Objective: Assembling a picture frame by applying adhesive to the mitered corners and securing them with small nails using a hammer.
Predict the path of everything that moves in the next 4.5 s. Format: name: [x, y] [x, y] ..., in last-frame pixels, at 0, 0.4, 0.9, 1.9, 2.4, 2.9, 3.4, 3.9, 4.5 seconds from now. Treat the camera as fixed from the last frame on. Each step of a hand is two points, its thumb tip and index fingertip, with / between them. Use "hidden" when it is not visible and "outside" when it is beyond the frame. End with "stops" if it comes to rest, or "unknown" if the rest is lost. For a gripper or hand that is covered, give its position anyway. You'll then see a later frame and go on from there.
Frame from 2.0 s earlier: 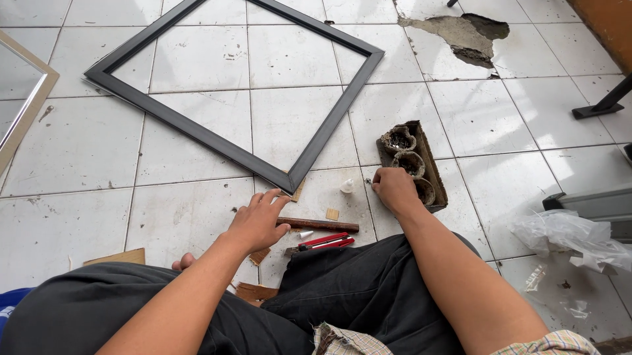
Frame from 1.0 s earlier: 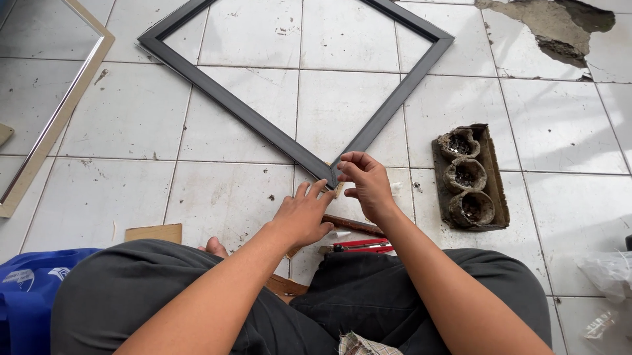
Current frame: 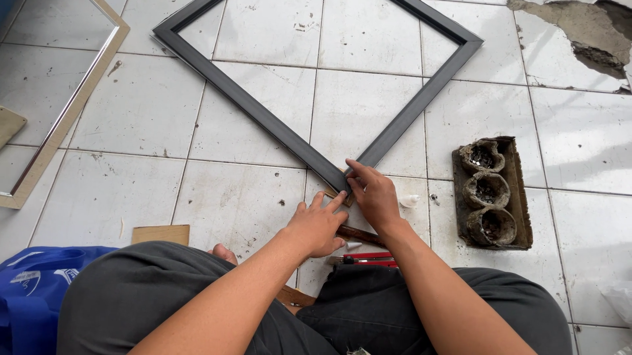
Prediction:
wooden-handled hammer: [354, 234] [354, 234] [354, 234] [370, 192] [369, 195] [373, 188] [367, 198] [368, 194] [349, 229]
left hand: [340, 242]/[341, 215] [340, 244]/[342, 218] [341, 243]/[341, 218] [322, 195]/[315, 183] [344, 249]/[333, 227] [351, 253]/[333, 231] [350, 254]/[331, 232] [353, 256]/[334, 233] [285, 257]/[290, 224]
right hand: [352, 181]/[347, 160] [352, 181]/[355, 154] [352, 183]/[356, 157] [359, 209]/[365, 215] [371, 216]/[368, 185] [370, 208]/[370, 174] [367, 213]/[362, 187] [367, 211]/[364, 183] [379, 239]/[373, 226]

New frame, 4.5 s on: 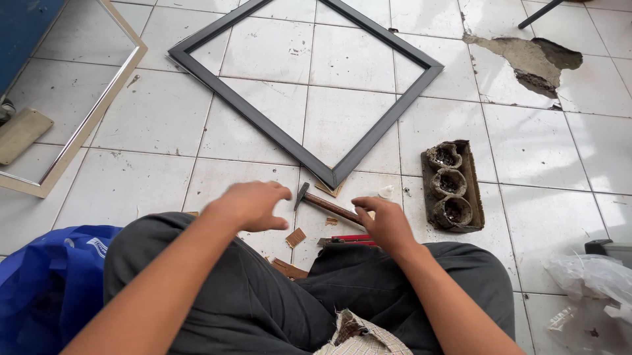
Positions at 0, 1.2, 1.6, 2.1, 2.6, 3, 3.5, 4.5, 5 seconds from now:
left hand: [281, 227]/[284, 202] [253, 228]/[241, 203] [251, 228]/[246, 209] [265, 226]/[263, 204] [258, 223]/[253, 217] [271, 214]/[265, 211] [272, 213]/[266, 210] [287, 215]/[286, 205] [319, 222]/[321, 204]
right hand: [359, 212]/[354, 204] [437, 243]/[441, 243] [446, 229]/[447, 227] [461, 186]/[450, 180] [440, 186]/[439, 178] [441, 184]/[439, 179] [414, 185]/[413, 182] [418, 188]/[420, 189] [345, 176]/[342, 171]

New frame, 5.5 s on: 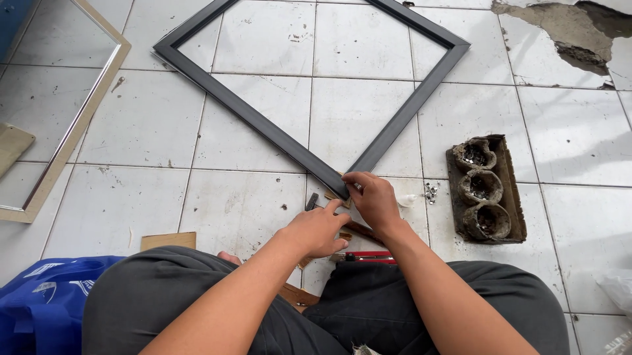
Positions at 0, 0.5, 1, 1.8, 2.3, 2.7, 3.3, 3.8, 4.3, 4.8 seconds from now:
wooden-handled hammer: [353, 226] [353, 226] [342, 219] [371, 206] [375, 200] [380, 197] [369, 204] [368, 211] [368, 206] [366, 235]
left hand: [344, 242]/[345, 219] [339, 237]/[337, 217] [328, 224]/[318, 217] [346, 247]/[347, 219] [355, 252]/[340, 235] [355, 254]/[338, 240] [357, 253]/[340, 239] [359, 250]/[339, 240] [358, 251]/[339, 238] [358, 235]/[342, 236]
right hand: [352, 187]/[343, 174] [353, 188]/[345, 168] [340, 232]/[348, 220] [368, 219]/[374, 224] [373, 215]/[373, 188] [378, 212]/[382, 184] [366, 215]/[363, 193] [364, 220]/[362, 200] [367, 216]/[365, 196] [349, 233]/[346, 226]

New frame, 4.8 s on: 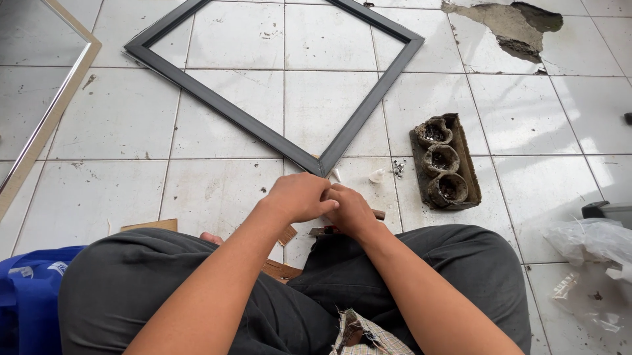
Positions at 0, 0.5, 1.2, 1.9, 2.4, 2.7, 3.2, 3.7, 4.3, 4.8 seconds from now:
wooden-handled hammer: [341, 210] [322, 211] stops
left hand: [330, 203]/[317, 207] [317, 206]/[312, 179] [312, 210]/[316, 183] [321, 213]/[316, 195] [322, 215]/[316, 199] [322, 215]/[316, 198] stops
right hand: [324, 206]/[320, 200] [414, 165]/[412, 160] [400, 141]/[401, 140] [322, 162]/[313, 157] [319, 165]/[313, 147] [318, 166]/[314, 147] [313, 165]/[310, 159] [314, 162]/[314, 160] [317, 166]/[317, 160] [315, 168]/[316, 167]

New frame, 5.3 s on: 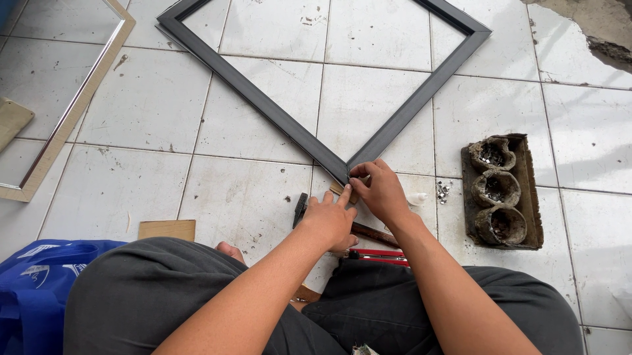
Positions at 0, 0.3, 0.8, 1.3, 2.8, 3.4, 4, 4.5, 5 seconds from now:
wooden-handled hammer: [354, 227] [354, 227] [354, 227] [354, 227] [370, 203] [383, 192] [384, 192] [376, 202] [376, 202]
left hand: [353, 238]/[348, 213] [354, 238]/[349, 212] [354, 239]/[349, 212] [350, 226]/[344, 203] [367, 245]/[345, 223] [368, 245]/[347, 224] [370, 244]/[348, 223] [370, 246]/[348, 225] [366, 245]/[347, 228]
right hand: [353, 180]/[353, 175] [354, 179]/[353, 177] [353, 179]/[352, 177] [363, 179]/[364, 174] [374, 219]/[368, 191] [380, 206]/[381, 177] [383, 205]/[384, 176] [377, 214]/[373, 190] [377, 213]/[374, 193]

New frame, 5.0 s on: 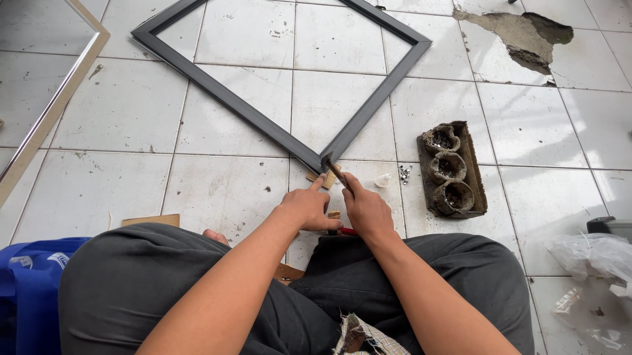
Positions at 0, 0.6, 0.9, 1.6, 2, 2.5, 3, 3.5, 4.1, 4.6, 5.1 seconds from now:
dark gray picture frame: [282, 45] [282, 45] [282, 45] [267, 19] [266, 7] [342, 27] [355, 41] [288, 48] [288, 8] [339, 26] [334, 42]
wooden-handled hammer: [345, 182] [322, 203] stops
left hand: [338, 222]/[321, 212] [308, 149]/[302, 148] [292, 132]/[284, 137] [293, 118]/[287, 122] [287, 102]/[274, 92] [239, 85]/[244, 70] [241, 120]/[250, 115] [285, 114]/[280, 105] [265, 103]/[248, 95] [277, 106]/[273, 101] [284, 112]/[268, 120]
right hand: [346, 192]/[343, 176] [320, 186]/[319, 181] [315, 164]/[317, 141] [294, 139]/[304, 112] [347, 96]/[351, 95] [452, 74]/[446, 77] [444, 99]/[446, 101] [350, 168]/[348, 153] [359, 124]/[361, 116] [359, 133]/[365, 123] [354, 149]/[362, 150]

